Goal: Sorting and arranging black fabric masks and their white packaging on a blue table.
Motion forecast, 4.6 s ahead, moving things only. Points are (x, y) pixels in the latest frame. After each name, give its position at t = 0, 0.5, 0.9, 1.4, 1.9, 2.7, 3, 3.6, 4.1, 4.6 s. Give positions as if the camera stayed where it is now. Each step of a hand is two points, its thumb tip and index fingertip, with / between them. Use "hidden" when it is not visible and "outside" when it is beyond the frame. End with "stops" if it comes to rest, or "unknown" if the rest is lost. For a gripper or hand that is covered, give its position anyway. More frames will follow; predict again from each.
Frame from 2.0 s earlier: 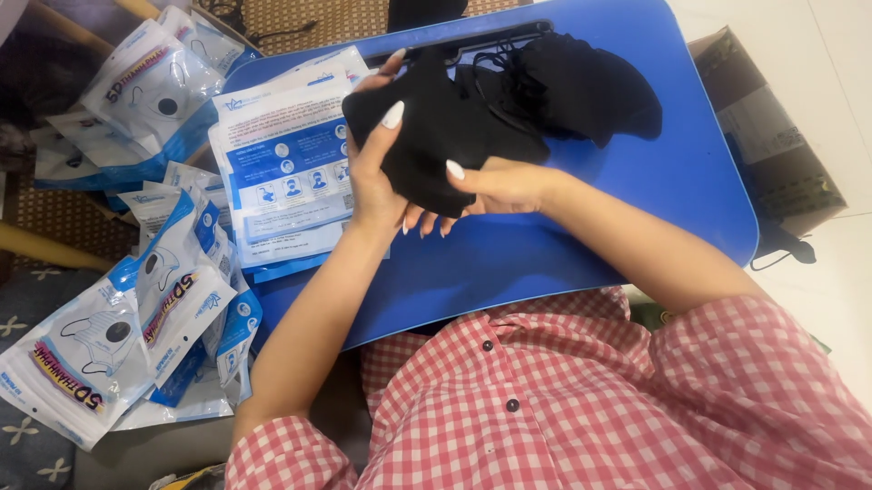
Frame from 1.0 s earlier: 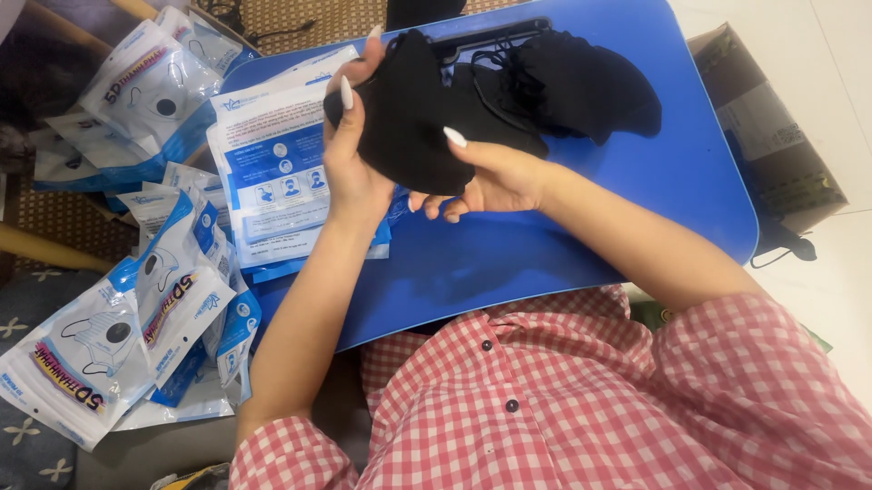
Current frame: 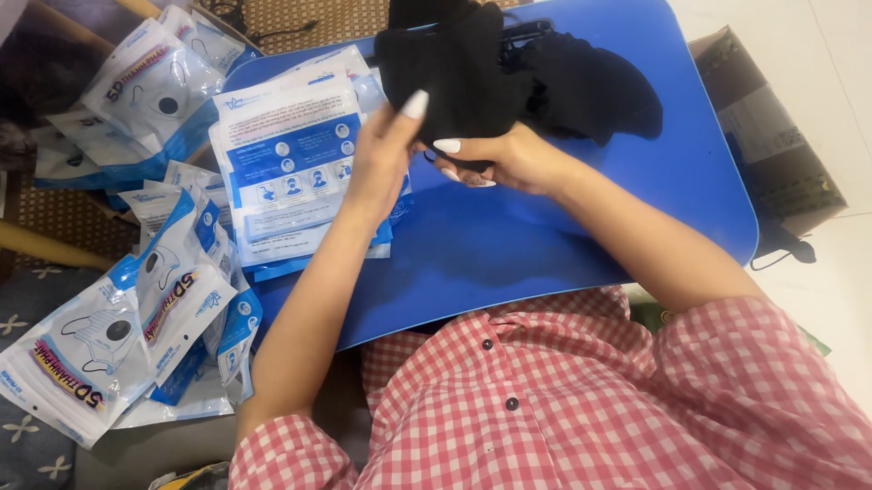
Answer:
stack of black fabric masks: (443, 75) (346, 65) (371, 77) (404, 94) (404, 94) (423, 75) (424, 63) stops
left hand: (422, 101)/(433, 86) (340, 82)/(350, 75) (365, 87)/(378, 87) (393, 93)/(397, 128) (390, 93)/(405, 114) (404, 95)/(434, 92) (423, 100)/(438, 80) (411, 96)/(433, 83) (410, 97)/(437, 92) (416, 95)/(430, 82)
right hand: (439, 145)/(431, 157) (467, 157)/(468, 102) (496, 86)/(490, 87) (560, 2)/(550, 9) (548, 41)/outside (444, 130)/(439, 99) (443, 122)/(453, 61) (501, 105)/(463, 50) (453, 112)/(460, 50) (434, 141)/(445, 66)

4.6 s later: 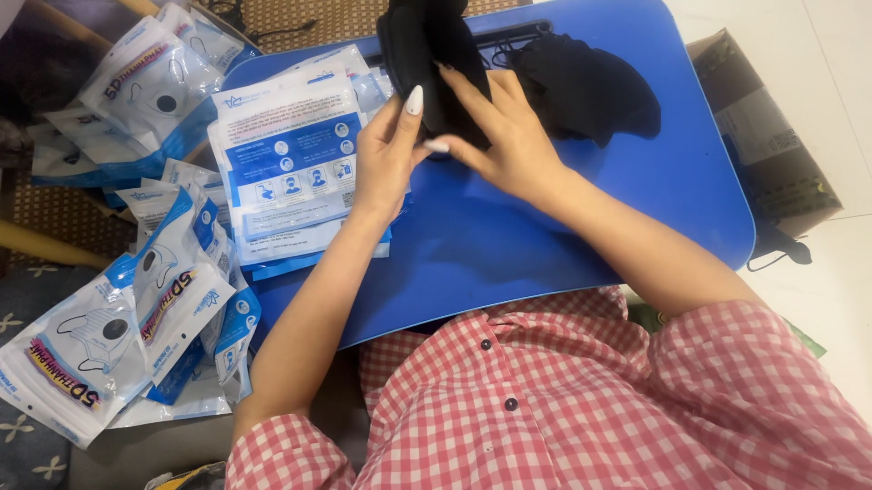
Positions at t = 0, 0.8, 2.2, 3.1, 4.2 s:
right hand: (434, 142)/(446, 68) (455, 114)/(452, 56) (494, 113)/(473, 35) (467, 109)/(450, 65) (429, 159)/(439, 73)

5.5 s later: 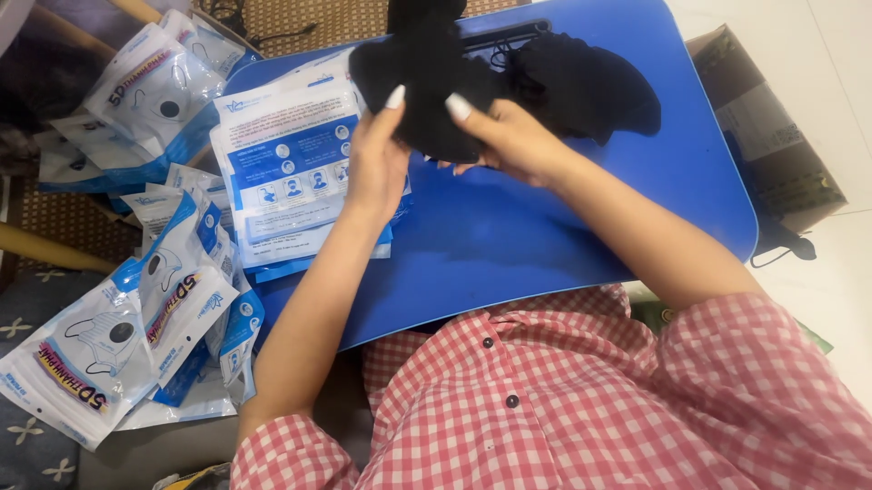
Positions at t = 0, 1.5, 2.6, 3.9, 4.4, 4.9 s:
stack of black fabric masks: (420, 90) (467, 50) (494, 49) (470, 77) (476, 77) (465, 40)
white and blue mask pouch: (292, 163) (292, 164) (293, 147) (385, 70) (399, 74) (354, 67)
left hand: (400, 96)/(402, 71) (371, 121)/(291, 78) (354, 141)/(357, 88) (419, 124)/(412, 81) (415, 131)/(408, 85) (363, 113)/(348, 62)
right hand: (453, 103)/(439, 145) (465, 90)/(465, 82) (498, 57)/(484, 56) (452, 113)/(432, 106) (450, 123)/(434, 121) (476, 81)/(462, 53)

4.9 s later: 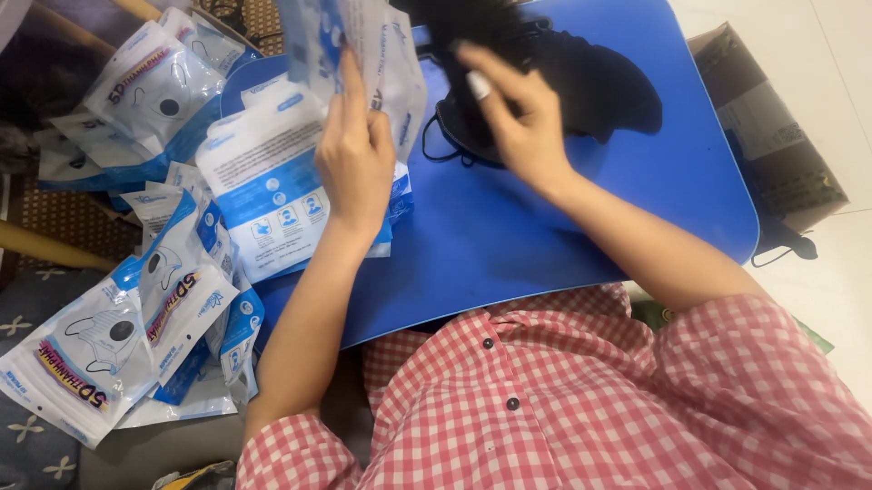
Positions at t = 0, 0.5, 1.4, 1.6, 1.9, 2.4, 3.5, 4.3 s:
stack of black fabric masks: (466, 38) (424, 95) hidden hidden hidden hidden hidden hidden
white and blue mask pouch: (354, 65) (333, 43) (432, 58) (406, 59) (318, 60) (265, 71) (112, 282) (112, 282)
small bunch of black fabric masks: (470, 133) (470, 133) (470, 133) (470, 133) (470, 133) (470, 133) (477, 107) (432, 92)
left hand: (363, 112)/(348, 61) (365, 113)/(341, 59) (447, 115)/(462, 84) (411, 106)/(436, 74) (323, 102)/(287, 70) (170, 50)/(175, 34) (399, 107)/(408, 89) (437, 118)/(442, 111)
right hand: (477, 80)/(463, 52) (454, 126)/(453, 80) (471, 101)/(474, 75) (478, 122)/(459, 100) (508, 74)/(489, 38) (497, 80)/(466, 60) (470, 150)/(473, 103) (435, 148)/(425, 125)

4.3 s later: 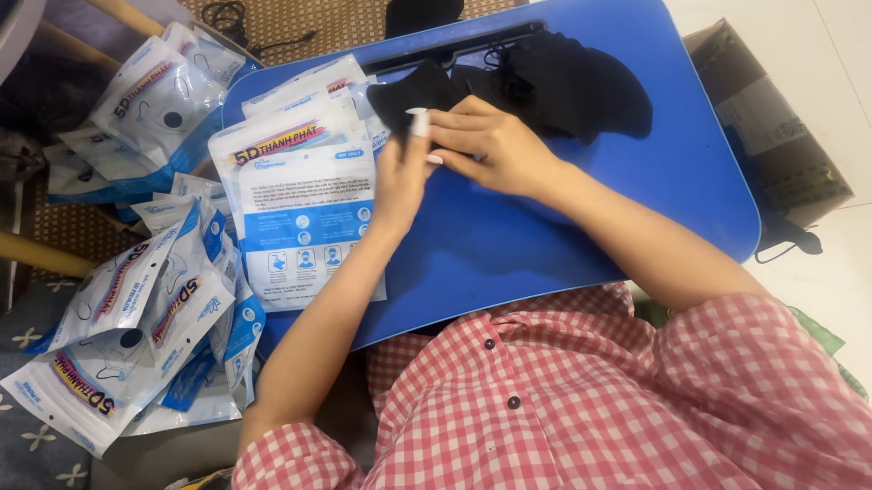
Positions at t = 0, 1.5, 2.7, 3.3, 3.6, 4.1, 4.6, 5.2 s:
small bunch of black fabric masks: (420, 98) (418, 111) (434, 115) (399, 111) (400, 111) (396, 109) (396, 111) (406, 114)
loose pile of black fabric masks: (578, 86) (578, 86) (578, 86) (560, 87) (534, 83) (516, 74) (529, 84) (538, 83)
left hand: (429, 123)/(434, 115) (388, 114)/(409, 111) (434, 128)/(429, 88) (388, 117)/(391, 109) (389, 117)/(389, 104) (383, 114)/(383, 103) (384, 115)/(384, 103) (391, 113)/(405, 98)
right hand: (427, 152)/(415, 130) (461, 91)/(451, 90) (458, 80)/(446, 104) (508, 116)/(558, 47) (509, 89)/(531, 75) (541, 40)/(561, 12) (491, 109)/(504, 66) (440, 124)/(435, 102)

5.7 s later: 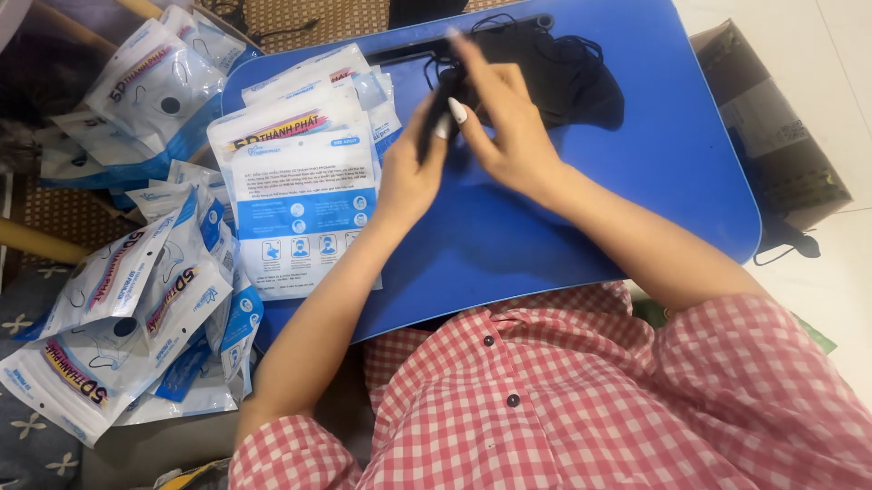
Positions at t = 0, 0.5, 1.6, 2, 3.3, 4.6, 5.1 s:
small bunch of black fabric masks: (439, 112) (386, 103) (405, 109) (411, 105) (426, 109) (405, 96) (393, 99)
loose pile of black fabric masks: (550, 76) (542, 75) (543, 77) (547, 76) (547, 76) (535, 82) (522, 65)
left hand: (444, 122)/(444, 82) (381, 107)/(379, 106) (385, 102)/(387, 96) (407, 109)/(408, 88) (412, 113)/(431, 97) (402, 111)/(398, 99) (389, 106)/(388, 103)
right hand: (458, 108)/(459, 37) (493, 83)/(522, 45) (505, 56)/(499, 27) (452, 109)/(439, 64) (437, 146)/(432, 106) (503, 98)/(507, 51) outside/(591, 32)

